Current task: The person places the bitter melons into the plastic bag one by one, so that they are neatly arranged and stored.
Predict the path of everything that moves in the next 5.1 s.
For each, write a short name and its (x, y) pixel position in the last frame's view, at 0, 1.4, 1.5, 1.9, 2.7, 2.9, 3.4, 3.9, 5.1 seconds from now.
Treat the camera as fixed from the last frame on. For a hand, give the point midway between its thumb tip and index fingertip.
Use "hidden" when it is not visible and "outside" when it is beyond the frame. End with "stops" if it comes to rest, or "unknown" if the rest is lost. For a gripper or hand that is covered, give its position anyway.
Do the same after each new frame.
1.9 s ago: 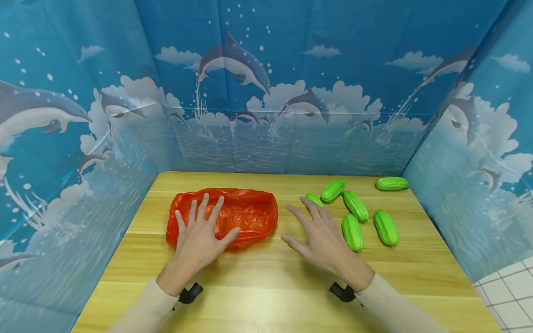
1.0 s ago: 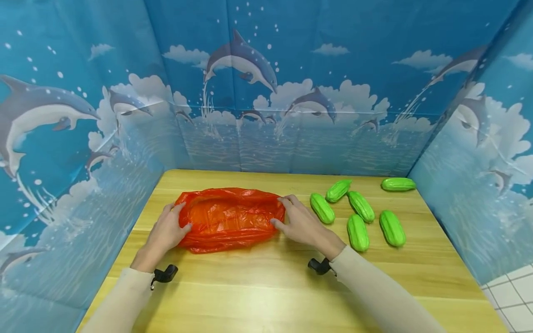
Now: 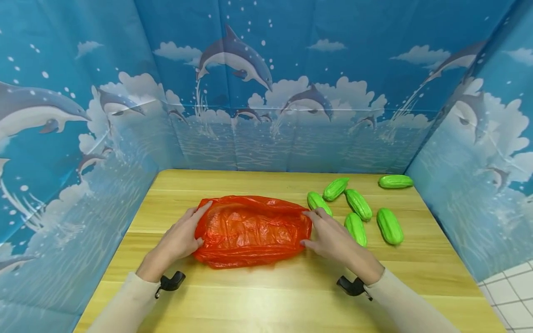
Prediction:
red plastic bag: (252, 231) (274, 240) stops
green bitter melon: (356, 230) (355, 231) (354, 231) (354, 230) (347, 217) (333, 214) (296, 216) (273, 223) (239, 235)
left hand: (217, 220) (236, 231) (237, 231) stops
right hand: (309, 227) (358, 221) (358, 222) (357, 220) (348, 207) (335, 205) (297, 206) (273, 214) (249, 228)

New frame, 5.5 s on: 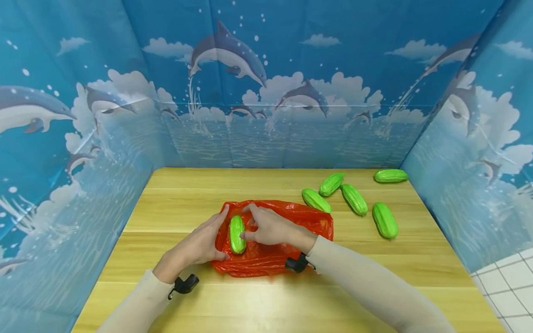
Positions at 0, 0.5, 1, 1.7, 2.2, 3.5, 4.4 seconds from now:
right hand: (249, 224) (258, 208) (276, 191) (298, 184) (310, 184) (314, 193) (315, 191)

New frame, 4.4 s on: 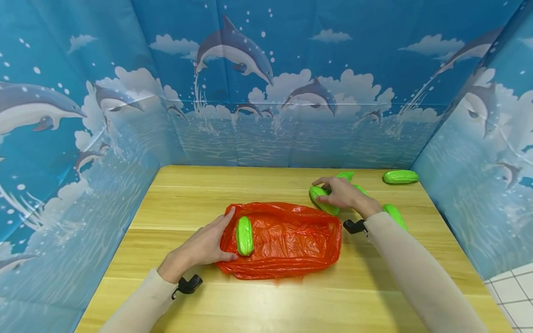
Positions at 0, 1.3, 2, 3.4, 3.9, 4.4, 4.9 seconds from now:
green bitter melon: (324, 200) (324, 195) (323, 191) (316, 189) (313, 190) (306, 198) (295, 210)
right hand: (322, 191) (323, 186) (321, 182) (315, 180) (311, 181) (304, 186) (293, 197)

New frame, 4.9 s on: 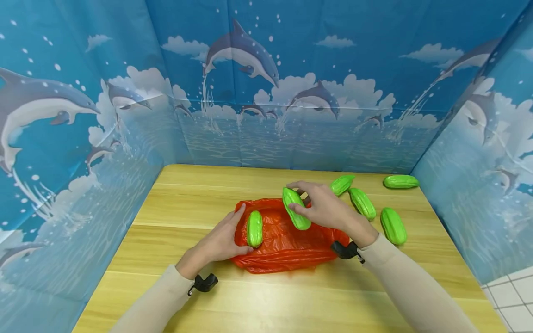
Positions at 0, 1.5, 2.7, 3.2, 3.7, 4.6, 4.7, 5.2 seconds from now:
green bitter melon: (297, 209) (269, 232) stops
right hand: (296, 196) (269, 219) (287, 213) (305, 200) (331, 184) (360, 193) stops

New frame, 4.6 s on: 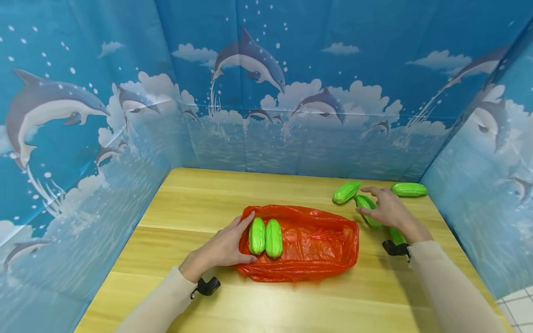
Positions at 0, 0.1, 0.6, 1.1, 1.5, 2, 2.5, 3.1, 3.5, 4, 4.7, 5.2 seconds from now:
green bitter melon: (367, 210) (368, 210) (367, 210) (366, 211) (365, 212) (367, 212) (367, 210) (366, 207) (367, 201) (363, 200) (360, 205) (354, 209)

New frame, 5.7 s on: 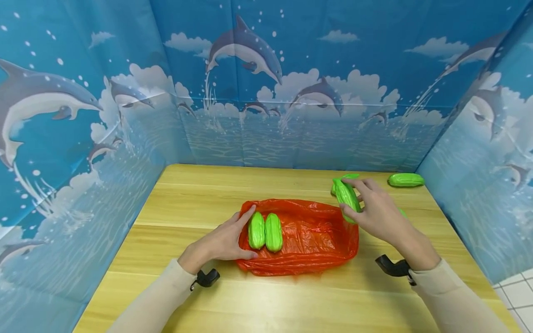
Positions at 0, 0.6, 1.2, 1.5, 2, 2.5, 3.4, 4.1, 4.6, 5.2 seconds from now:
green bitter melon: (347, 202) (338, 205) (328, 209) (322, 211) (316, 216) (311, 221) (299, 227) (293, 232) stops
right hand: (350, 194) (341, 196) (330, 201) (325, 202) (318, 206) (311, 209) (301, 216) (297, 218) (299, 219) (304, 211)

